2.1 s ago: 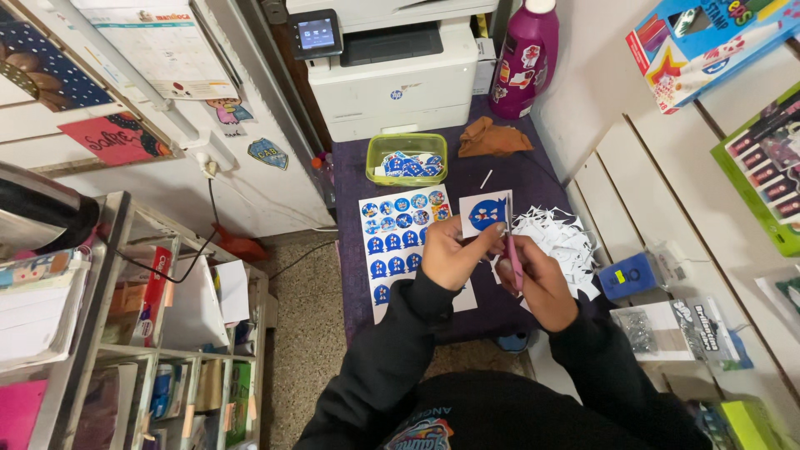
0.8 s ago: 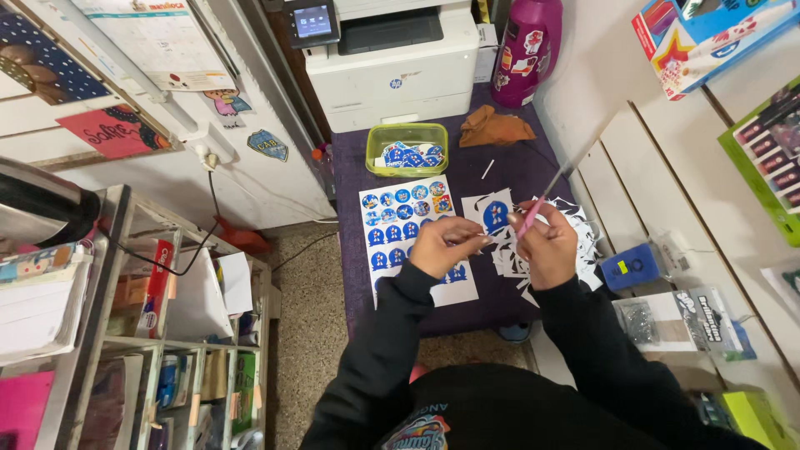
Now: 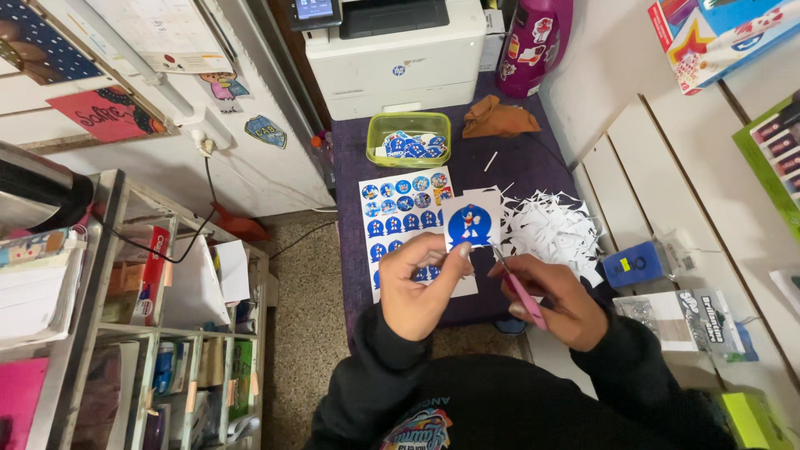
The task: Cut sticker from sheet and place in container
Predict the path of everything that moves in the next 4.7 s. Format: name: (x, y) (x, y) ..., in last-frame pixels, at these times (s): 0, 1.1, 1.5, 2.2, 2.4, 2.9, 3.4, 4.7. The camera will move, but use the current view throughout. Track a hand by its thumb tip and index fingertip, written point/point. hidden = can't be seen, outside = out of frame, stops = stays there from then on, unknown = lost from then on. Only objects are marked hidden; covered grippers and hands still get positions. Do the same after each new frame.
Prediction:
pink-handled scissors: (518, 288) (527, 294) (524, 292) (525, 274) (527, 271) (529, 270) (516, 287) (516, 294)
single blue character sticker: (471, 224) (485, 242) (485, 240) (486, 235) (489, 240) (490, 237) (484, 227) (483, 250)
left hand: (468, 248)/(468, 250) (471, 263)/(478, 263) (476, 264)/(481, 264) (498, 259)/(500, 266) (507, 262)/(508, 274) (505, 264)/(505, 274) (461, 245)/(468, 254) (477, 266)/(482, 279)
right hand: (509, 304)/(487, 272) (523, 314)/(496, 281) (519, 314)/(495, 285) (516, 299)/(497, 282) (520, 295)/(502, 277) (521, 293)/(504, 276) (514, 308)/(492, 286) (510, 319)/(493, 307)

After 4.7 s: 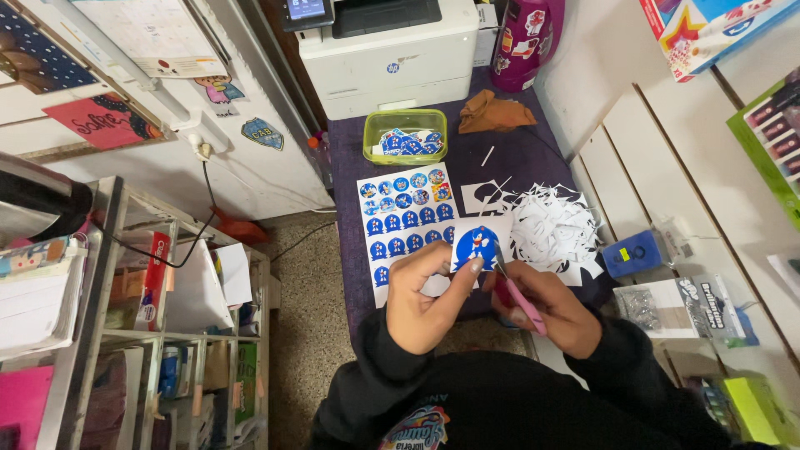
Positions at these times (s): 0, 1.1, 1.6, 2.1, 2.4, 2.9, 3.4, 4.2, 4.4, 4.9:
pink-handled scissors: (512, 288) (511, 267) (514, 271) (517, 278) (516, 281) (517, 283) (508, 281) (510, 286) (516, 289) (509, 288)
left hand: (473, 261)/(478, 273) (488, 253)/(494, 244) (481, 248)/(489, 260) (484, 259)/(487, 276) (469, 256)/(473, 272) (470, 260)/(473, 275) (479, 251)/(484, 270) (477, 256)/(482, 267) (480, 263)/(485, 268) (488, 255)/(490, 253)
right hand: (507, 312)/(491, 301) (501, 288)/(489, 284) (503, 293)/(495, 287) (507, 299)/(495, 290) (510, 300)/(496, 290) (512, 303)/(498, 294) (499, 300)/(487, 291) (501, 307)/(489, 296) (504, 306)/(492, 297) (499, 306)/(487, 293)

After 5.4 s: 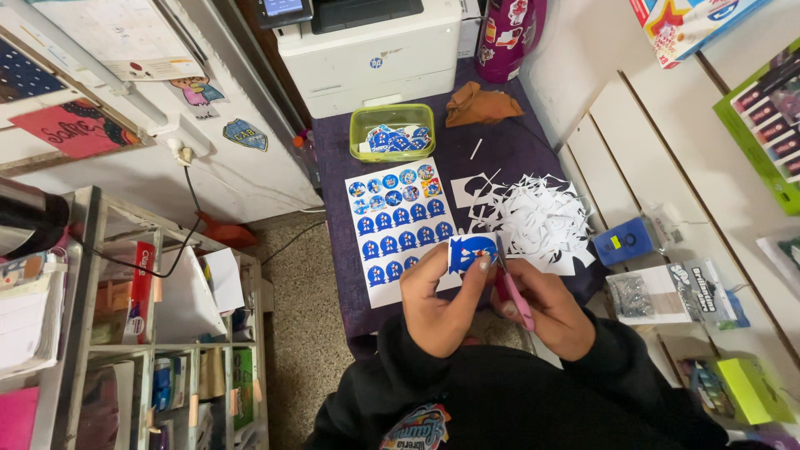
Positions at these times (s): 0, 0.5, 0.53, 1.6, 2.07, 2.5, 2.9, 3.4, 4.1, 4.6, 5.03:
pink-handled scissors: (510, 284) (514, 287) (514, 287) (511, 283) (505, 282) (509, 290) (510, 295) (506, 292) (514, 279) (517, 257) (507, 246)
single blue character sticker: (472, 252) (477, 258) (477, 258) (473, 246) (469, 249) (470, 261) (470, 268) (465, 273) (490, 253) (481, 233) (465, 226)
left hand: (484, 259)/(488, 250) (485, 257)/(497, 259) (484, 259)/(496, 260) (477, 249)/(478, 263) (469, 252)/(467, 268) (471, 262)/(456, 287) (469, 271)/(458, 291) (468, 259)/(469, 260) (488, 239)/(486, 253) (486, 213)/(491, 221) (476, 208)/(477, 215)
right hand: (501, 302)/(487, 288) (506, 306)/(487, 286) (507, 307)/(488, 287) (501, 304)/(491, 290) (499, 305)/(486, 293) (503, 312)/(488, 294) (507, 316)/(487, 294) (501, 308)/(486, 290) (505, 291)/(484, 275) (509, 274)/(494, 264) (503, 260)/(484, 246)

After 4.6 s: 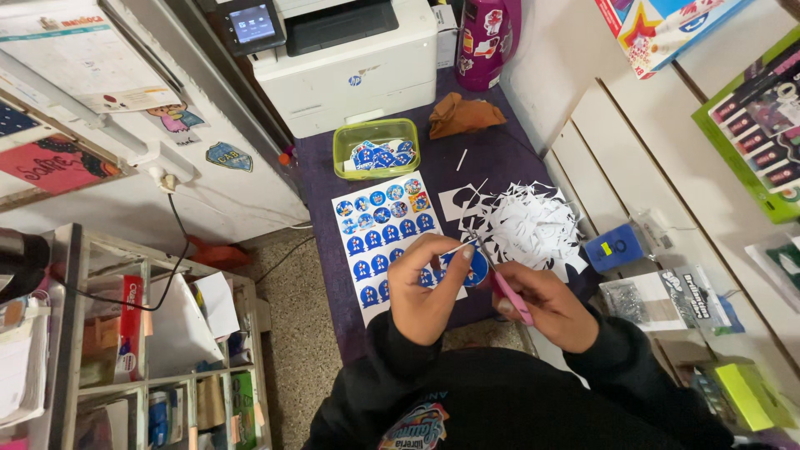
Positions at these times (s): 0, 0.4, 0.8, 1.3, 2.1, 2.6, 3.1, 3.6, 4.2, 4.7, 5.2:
pink-handled scissors: (504, 285) (493, 274) (479, 264) (490, 272) (485, 207) (402, 113) (444, 198) (482, 238) (497, 234) (496, 236) (498, 262)
single blue character sticker: (465, 265) (449, 261) (450, 254) (476, 249) (453, 225) (387, 133) (389, 157) stops
left hand: (468, 245)/(473, 254) (458, 240)/(459, 247) (454, 232)/(455, 241) (466, 229)/(467, 239) (442, 244)/(442, 246) (410, 315)/(403, 317) (401, 312)/(397, 311) (394, 308)/(393, 311) (395, 313)/(393, 309) (437, 262)/(432, 252) (371, 284)/(341, 276)
right hand: (497, 303)/(481, 293) (490, 289)/(470, 275) (477, 284)/(459, 272) (475, 274)/(463, 270) (461, 222)/(474, 212) (394, 129)/(396, 122) (436, 201)/(431, 195) (474, 235)/(474, 232) (489, 228)/(488, 226) (482, 237)/(486, 234) (489, 270)/(493, 259)

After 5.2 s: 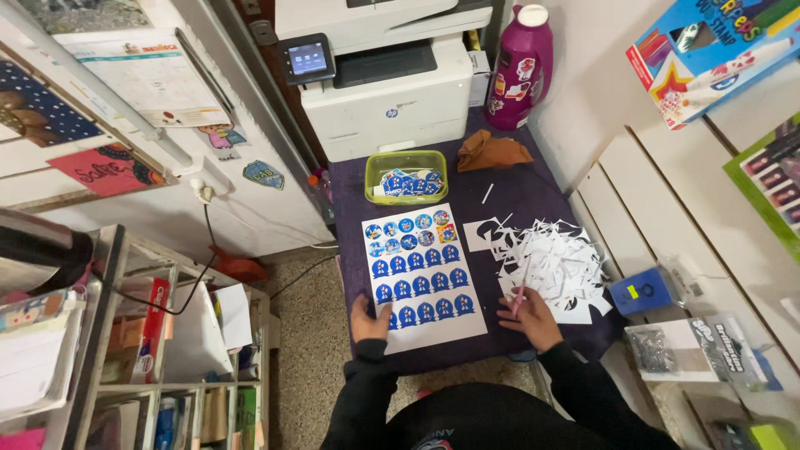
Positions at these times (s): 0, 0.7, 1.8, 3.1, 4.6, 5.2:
pink-handled scissors: (520, 292) (497, 309) (517, 158) (458, 307) (467, 305) (477, 304)
printed sticker sheet: (421, 275) (409, 274) (368, 194) (354, 194) (363, 197) (399, 211)
left hand: (391, 304)/(362, 294) (381, 334)/(371, 319) (363, 248)/(378, 249) (373, 286)/(385, 270) (372, 283)/(381, 276) (404, 306)/(407, 289)
right hand: (510, 299)/(515, 289) (490, 322)/(493, 307) (504, 169)/(510, 136) (452, 321)/(440, 303) (478, 331)/(454, 288) (469, 317)/(461, 323)

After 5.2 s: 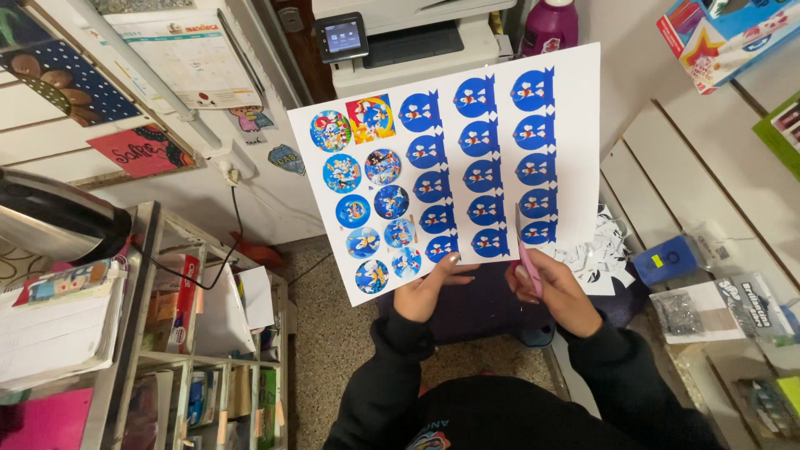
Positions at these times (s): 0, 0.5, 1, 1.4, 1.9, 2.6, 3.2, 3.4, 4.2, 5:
pink-handled scissors: (525, 256) (522, 257) (534, 257) (533, 241) (533, 241) (530, 237) (509, 232) (504, 233) stops
printed sticker sheet: (448, 171) (449, 174) (424, 178) (467, 187) (468, 184) (467, 193) (448, 211) (445, 214) (445, 235) (443, 254)
left hand: (459, 253)/(459, 241) (461, 254)/(461, 241) (439, 247)/(437, 237) (469, 260)/(468, 255) (474, 260)/(474, 257) (472, 260)/(474, 262) (459, 280)/(460, 278) (454, 281)/(456, 279) (455, 297)/(456, 291) (452, 317)/(449, 300)
right hand: (518, 267)/(509, 275) (516, 273)/(509, 278) (552, 278)/(516, 258) (534, 256)/(506, 241) (527, 247)/(510, 246) (519, 249)/(511, 246) (496, 246)/(487, 243) (492, 244)/(482, 242) (491, 239)/(480, 239) (492, 245)/(481, 232)

